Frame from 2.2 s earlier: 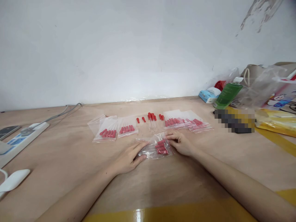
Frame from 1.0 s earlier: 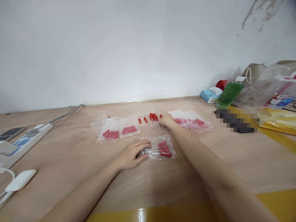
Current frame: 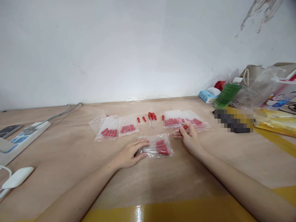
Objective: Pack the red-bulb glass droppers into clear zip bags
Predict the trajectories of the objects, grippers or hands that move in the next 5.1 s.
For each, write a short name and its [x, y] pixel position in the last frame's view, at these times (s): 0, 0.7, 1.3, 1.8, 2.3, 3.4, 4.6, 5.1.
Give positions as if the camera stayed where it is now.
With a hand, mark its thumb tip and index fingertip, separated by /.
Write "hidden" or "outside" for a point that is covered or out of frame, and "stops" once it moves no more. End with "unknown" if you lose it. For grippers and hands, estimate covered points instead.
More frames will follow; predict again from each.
clear zip bag: [156, 146] [155, 146] [155, 146] [156, 146] [168, 122] [172, 117] stops
clear zip bag: [96, 124] [96, 124] [96, 124] [96, 124] [96, 124] [97, 122] [94, 108] [133, 127]
red-bulb glass dropper: [177, 131] [163, 140] [154, 141] [153, 141] [169, 117] hidden hidden hidden
red-bulb glass dropper: [163, 123] [163, 123] [163, 123] [163, 123] hidden [162, 124] [166, 123] [177, 120]
left hand: [146, 154]/[151, 144] [145, 154]/[150, 141] [146, 153]/[150, 141] [146, 153]/[151, 144] [142, 148]/[145, 137] [103, 126]/[101, 123] [100, 113]/[100, 113] [129, 137]/[135, 131]
right hand: [179, 127]/[182, 124] [168, 139]/[171, 137] [164, 137]/[164, 141] [167, 135]/[166, 134] [181, 117]/[183, 120] [160, 125]/[161, 124] [172, 128]/[171, 130] [174, 126]/[173, 125]

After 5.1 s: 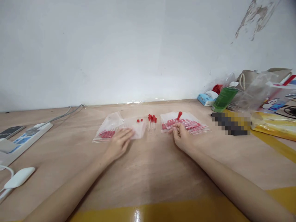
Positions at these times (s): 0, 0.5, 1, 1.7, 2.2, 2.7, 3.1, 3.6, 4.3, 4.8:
clear zip bag: [134, 129] [150, 147] [150, 147] [148, 146] [151, 147] stops
red-bulb glass dropper: [176, 122] [180, 130] [168, 136] [158, 147] [155, 149] [153, 152] stops
red-bulb glass dropper: hidden hidden hidden hidden hidden hidden hidden [154, 119] [177, 129] [167, 142]
left hand: [129, 139]/[135, 133] [150, 160]/[156, 149] [148, 154]/[155, 146] [150, 154]/[153, 141] [145, 156]/[149, 147] [145, 156]/[150, 149] [145, 154]/[150, 148] [145, 155]/[150, 147] [145, 155]/[150, 147] [145, 155]/[149, 142]
right hand: [173, 128]/[172, 127] [176, 126]/[174, 129] [170, 130]/[170, 134] [163, 148]/[165, 146] [166, 148]/[160, 146] [162, 150]/[166, 154] [163, 126]/[163, 126] [153, 118]/[153, 119] [179, 120]/[182, 118] [173, 137]/[174, 135]

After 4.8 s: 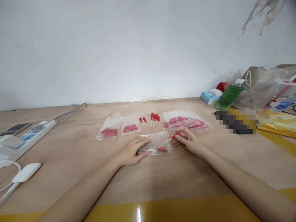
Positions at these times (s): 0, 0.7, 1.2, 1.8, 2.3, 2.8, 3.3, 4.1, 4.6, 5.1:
red-bulb glass dropper: [170, 139] [156, 146] [156, 147] [156, 147] [156, 147] [156, 147] [156, 147] hidden hidden hidden
red-bulb glass dropper: [159, 123] [159, 123] [159, 123] [169, 122] [177, 132] [165, 140] [155, 144] [155, 144] [155, 144] hidden
red-bulb glass dropper: hidden hidden hidden [158, 122] [158, 122] [158, 122] [158, 122] [165, 119] [176, 131] [162, 140]
right hand: [176, 135]/[177, 133] [166, 143]/[166, 144] [163, 122]/[162, 120] [169, 120]/[169, 112] [178, 129]/[182, 127] [170, 141]/[169, 139] [171, 138]/[168, 133] [164, 118]/[166, 110] [177, 128]/[183, 125] [169, 137]/[167, 135]

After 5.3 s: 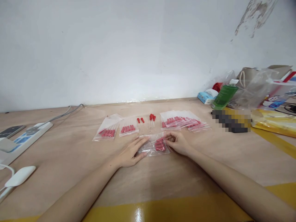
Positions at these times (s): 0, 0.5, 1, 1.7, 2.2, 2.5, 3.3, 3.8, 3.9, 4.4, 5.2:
clear zip bag: [153, 145] [154, 144] [153, 144] [153, 144] [153, 145] [154, 145] [159, 141] [171, 118] stops
clear zip bag: [111, 122] [111, 122] [111, 122] [111, 122] [111, 122] [111, 122] [111, 122] [113, 120] [114, 120] [114, 116] [149, 144]
red-bulb glass dropper: hidden [151, 122] [159, 118] [173, 131] [166, 135] [154, 141] [154, 137] hidden hidden hidden hidden
left hand: [146, 153]/[149, 138] [146, 154]/[152, 144] [146, 154]/[152, 144] [146, 154]/[152, 143] [146, 154]/[152, 143] [146, 154]/[152, 143] [144, 150]/[149, 141] [123, 127]/[121, 122] [119, 126]/[116, 120] [116, 121]/[116, 120] [149, 157]/[151, 146]
right hand: [163, 141]/[162, 139] [160, 125]/[161, 123] [159, 122]/[158, 114] [171, 129]/[179, 123] [170, 132]/[174, 130] [164, 140]/[166, 139] [166, 135]/[170, 137] [173, 117]/[177, 117] [171, 119]/[175, 121] [164, 122]/[168, 126] [153, 113]/[155, 111]

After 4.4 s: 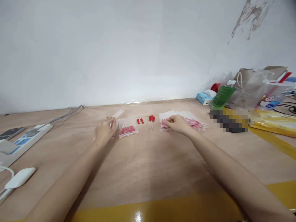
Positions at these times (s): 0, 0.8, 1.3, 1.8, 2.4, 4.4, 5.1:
clear zip bag: [114, 118] [149, 145] [149, 145] [151, 146] [150, 146] [154, 146] [154, 146]
red-bulb glass dropper: [152, 123] [152, 119] [174, 132] [168, 137] [159, 143] [154, 152] [154, 152]
red-bulb glass dropper: hidden hidden [153, 125] [153, 125] [153, 125] [154, 123] [178, 133]
left hand: [116, 122]/[116, 121] [149, 158]/[150, 147] [148, 159]/[154, 150] [148, 156]/[151, 141] [148, 152]/[153, 143] [146, 154]/[151, 149] [145, 155]/[151, 148]
right hand: [164, 122]/[168, 127] [152, 114]/[154, 112] [178, 123]/[183, 122] [172, 132]/[177, 131] [164, 143]/[166, 141] [150, 120]/[151, 118] [181, 127]/[185, 124]

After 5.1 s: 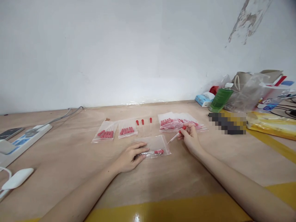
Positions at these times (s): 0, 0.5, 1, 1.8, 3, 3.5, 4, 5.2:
red-bulb glass dropper: [177, 134] [163, 145] [152, 150] [152, 150] [152, 150] hidden hidden hidden
red-bulb glass dropper: [151, 126] [151, 126] [151, 126] hidden [154, 144] hidden hidden hidden
red-bulb glass dropper: [143, 127] [143, 127] [143, 127] [143, 127] [143, 127] [143, 127] [150, 122] [154, 144]
left hand: [144, 156]/[150, 149] [145, 157]/[150, 144] [145, 156]/[151, 147] [145, 157]/[150, 148] [145, 156]/[149, 142] [145, 156]/[146, 151] [145, 157]/[150, 147] [145, 157]/[149, 143]
right hand: [180, 129]/[184, 126] [167, 145]/[170, 143] [167, 139]/[166, 141] unknown

